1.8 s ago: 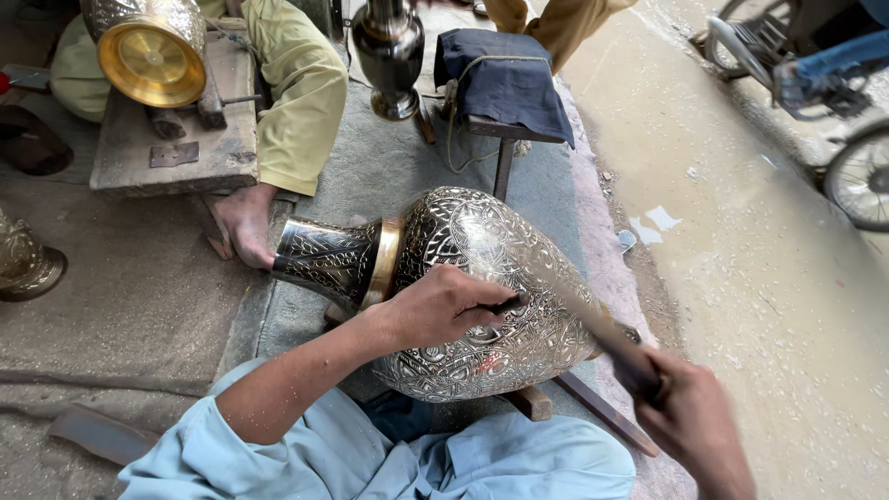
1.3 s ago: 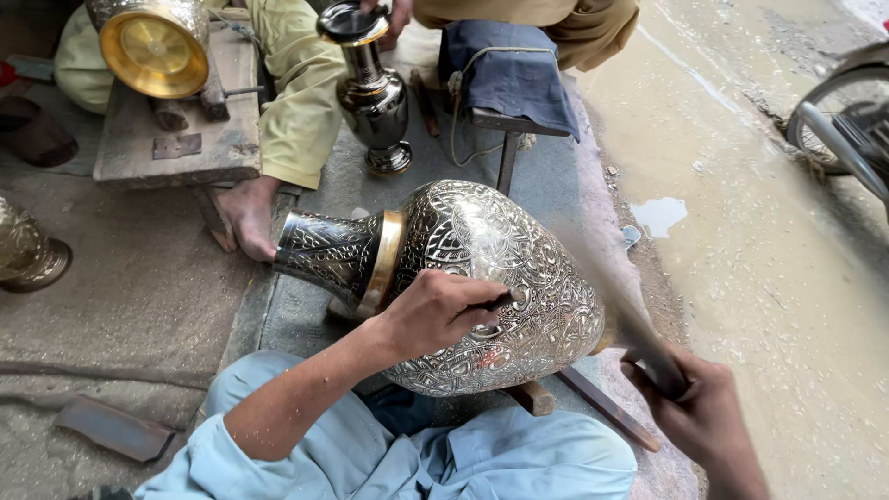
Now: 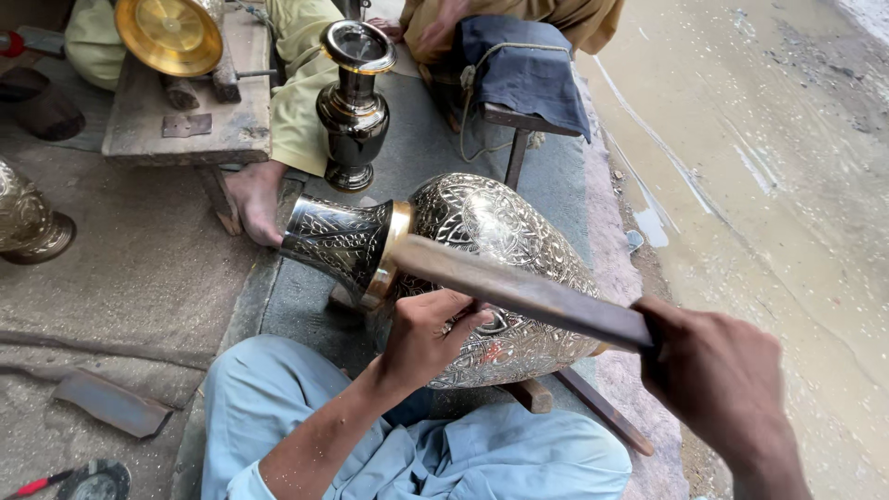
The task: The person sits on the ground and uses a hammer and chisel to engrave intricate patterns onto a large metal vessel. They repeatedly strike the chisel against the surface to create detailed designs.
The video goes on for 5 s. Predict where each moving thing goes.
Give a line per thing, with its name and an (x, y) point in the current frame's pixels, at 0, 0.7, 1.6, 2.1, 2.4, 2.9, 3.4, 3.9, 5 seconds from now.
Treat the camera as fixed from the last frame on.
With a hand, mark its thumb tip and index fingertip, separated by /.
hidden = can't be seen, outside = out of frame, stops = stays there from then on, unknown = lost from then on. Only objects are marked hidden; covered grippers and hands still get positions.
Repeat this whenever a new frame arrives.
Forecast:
flat wooden mallet stick: (542, 299) (501, 309) (483, 368) (524, 290) (422, 315) (374, 363) (470, 326) (482, 326) (497, 344)
small metal engraving chisel: (469, 308) (443, 334) (436, 329) (392, 326) (394, 323) (397, 319) hidden hidden hidden
left hand: (488, 313)/(483, 298) (473, 316)/(469, 303) (460, 332)/(454, 314) (415, 322)/(404, 318) (417, 323)/(403, 312) (420, 314)/(412, 308) (427, 321)/(425, 302) (436, 316)/(428, 299) (435, 325)/(434, 307)
right hand: (657, 343)/(638, 324) (625, 328)/(617, 318) (598, 361)/(594, 318) (600, 303)/(618, 310) (549, 308)/(540, 275) (485, 323)/(487, 298) (551, 317)/(583, 328) (588, 327)/(620, 340) (631, 331)/(629, 312)

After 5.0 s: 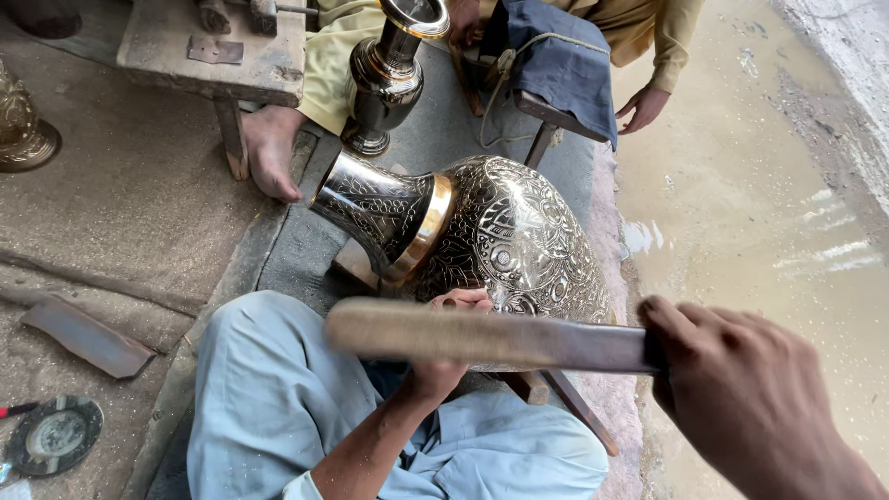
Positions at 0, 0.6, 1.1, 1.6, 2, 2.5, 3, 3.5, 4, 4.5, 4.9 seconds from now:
flat wooden mallet stick: (535, 343) (581, 341) (568, 354) (601, 370) (568, 400) (576, 497) (595, 420) (620, 434) (667, 463) (597, 420) (602, 428)
small metal engraving chisel: hidden hidden (478, 303) (438, 276) (386, 228) (478, 252) (521, 311) (515, 323) (512, 325) (504, 333) (500, 329)
left hand: (479, 314)/(478, 294) (488, 309)/(492, 294) (485, 314)/(492, 300) (456, 284)/(454, 272) (403, 237)/(402, 211) (489, 261)/(488, 251) (501, 324)/(533, 318) (492, 326)/(524, 331) (491, 333)/(533, 334) (486, 331)/(516, 336) (479, 332)/(516, 335)
right hand: (682, 355)/(679, 335) (703, 375)/(717, 369) (682, 372)/(682, 327) (540, 408)/(542, 403) (521, 434)/(527, 433) (538, 442)/(534, 449) (525, 429)/(527, 437) (527, 419)/(534, 424) (547, 429)/(555, 430) (537, 417)/(553, 415) (544, 421)/(557, 417)

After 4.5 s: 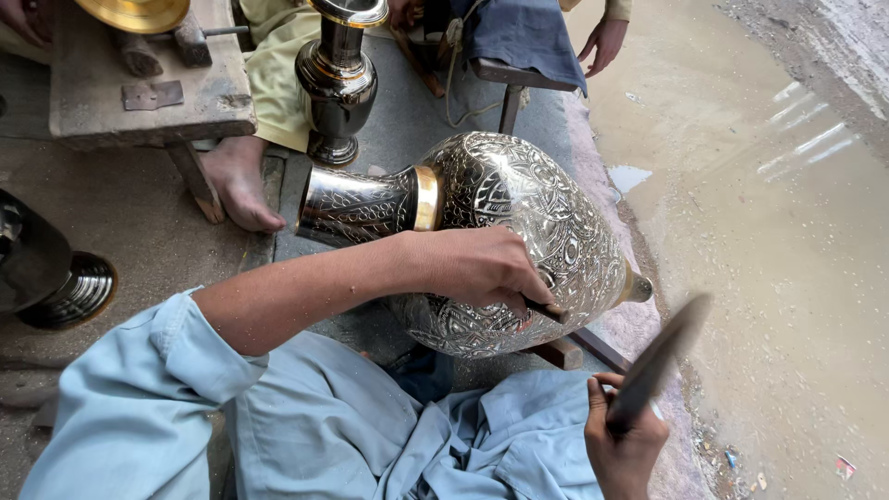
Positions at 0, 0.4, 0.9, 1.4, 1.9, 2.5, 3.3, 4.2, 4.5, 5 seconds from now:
flat wooden mallet stick: (653, 368) (660, 374) (606, 338) (632, 375) (589, 336) (685, 383) (685, 350) (586, 332) (717, 360) (555, 389)
small metal engraving chisel: (542, 308) (537, 306) (533, 298) (528, 303) (518, 300) (514, 295) (500, 297) (431, 265) (407, 254) (330, 253)
left hand: (523, 312)/(555, 308) (517, 315)/(555, 308) (516, 310)/(555, 304) (513, 312)/(545, 306) (504, 312)/(536, 302) (494, 305)/(524, 293) (488, 312)/(512, 296) (468, 296)/(483, 285) (422, 267)/(424, 257) (345, 259)/(345, 233)
right hand: (592, 381)/(607, 375) (599, 383)/(612, 375) (597, 383)/(609, 372) (605, 382)/(615, 359) (614, 388)/(621, 366) (619, 373)/(624, 363) (638, 377)/(643, 343) (656, 366)/(643, 329) (636, 361)/(647, 356) (542, 413)/(552, 408)

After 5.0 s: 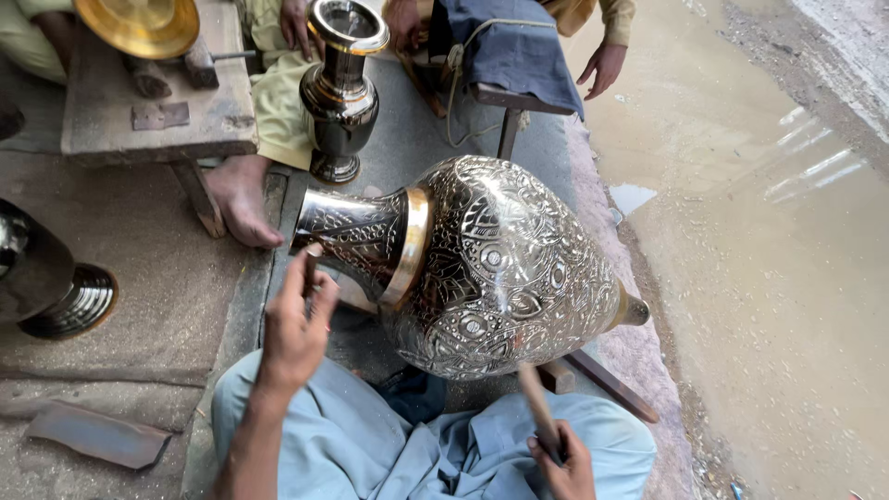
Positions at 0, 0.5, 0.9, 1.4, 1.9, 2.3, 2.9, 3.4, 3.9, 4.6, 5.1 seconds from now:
flat wooden mallet stick: (542, 414) (581, 351) (839, 300) (596, 303) (604, 321) (597, 335) (631, 345) (603, 410) (593, 397) (707, 365) (675, 355)
small metal engraving chisel: (310, 275) (496, 309) (513, 307) hidden hidden hidden hidden (504, 324) (584, 276) (605, 285) (597, 289)
left hand: (324, 281)/(325, 255) (512, 308)/(504, 302) (531, 307)/(520, 285) (518, 312)/(506, 294) (517, 314)/(502, 297) (525, 317)/(519, 302) (531, 328)/(517, 313) (526, 320)/(511, 306) (589, 291)/(591, 275) (592, 309)/(615, 284) (579, 309)/(596, 288)
right hand: (528, 439)/(538, 435) (567, 393)/(572, 386) (723, 316)/(720, 302) (648, 299)/(635, 279) (659, 312)/(666, 308) (640, 340)/(640, 295) (659, 335)/(664, 307) (668, 338)/(668, 310) (563, 422)/(598, 387) (654, 418)/(697, 381) (621, 418)/(656, 379)

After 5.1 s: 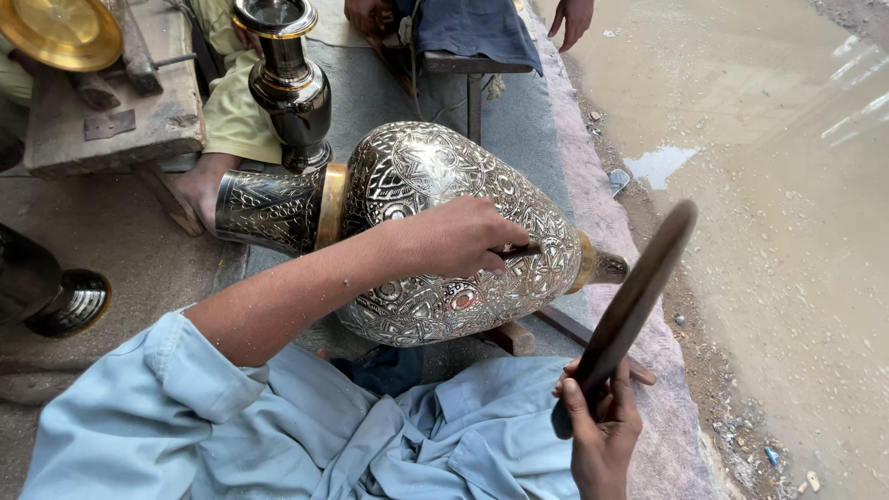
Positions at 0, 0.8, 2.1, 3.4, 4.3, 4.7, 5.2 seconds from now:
flat wooden mallet stick: (625, 317) (565, 345) (606, 355) (626, 380) (561, 309) (538, 226) (440, 285)
small metal engraving chisel: (518, 253) (528, 266) (519, 282) (510, 290) (416, 232) (413, 249) hidden
left hand: (500, 276)/(517, 252) (501, 283)/(513, 270) (495, 292)/(529, 281) (488, 300)/(507, 292) (428, 212)/(421, 208) (432, 243)/(418, 231) (439, 248)/(433, 240)
right hand: (569, 386)/(607, 343) (555, 409)/(595, 371) (546, 399)/(595, 367) (544, 410)/(585, 379) (554, 372)/(582, 324) (604, 302)/(598, 248) (586, 323)/(513, 274)

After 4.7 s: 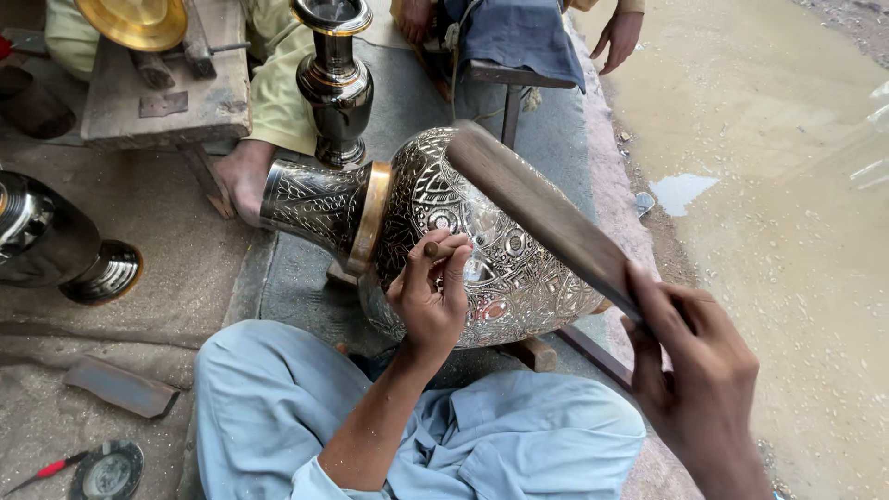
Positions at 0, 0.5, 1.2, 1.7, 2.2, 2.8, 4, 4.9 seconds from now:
flat wooden mallet stick: (569, 239) (471, 289) (473, 272) (516, 265) (542, 259) (543, 263) (533, 267) (583, 276)
small metal engraving chisel: (442, 250) hidden hidden hidden (455, 258) hidden hidden (490, 255)
left hand: (461, 246)/(448, 233) (466, 251)/(462, 243) (476, 258)/(463, 235) (469, 254)/(467, 238) (476, 246)/(473, 231) (486, 254)/(484, 240) (490, 259)/(488, 248) (499, 260)/(496, 241)
right hand: (628, 321)/(631, 267) (613, 341)/(547, 285) (616, 334)/(565, 276) (638, 324)/(584, 263) (653, 338)/(607, 267) (638, 336)/(600, 264) (648, 355)/(624, 297) (658, 360)/(674, 313)

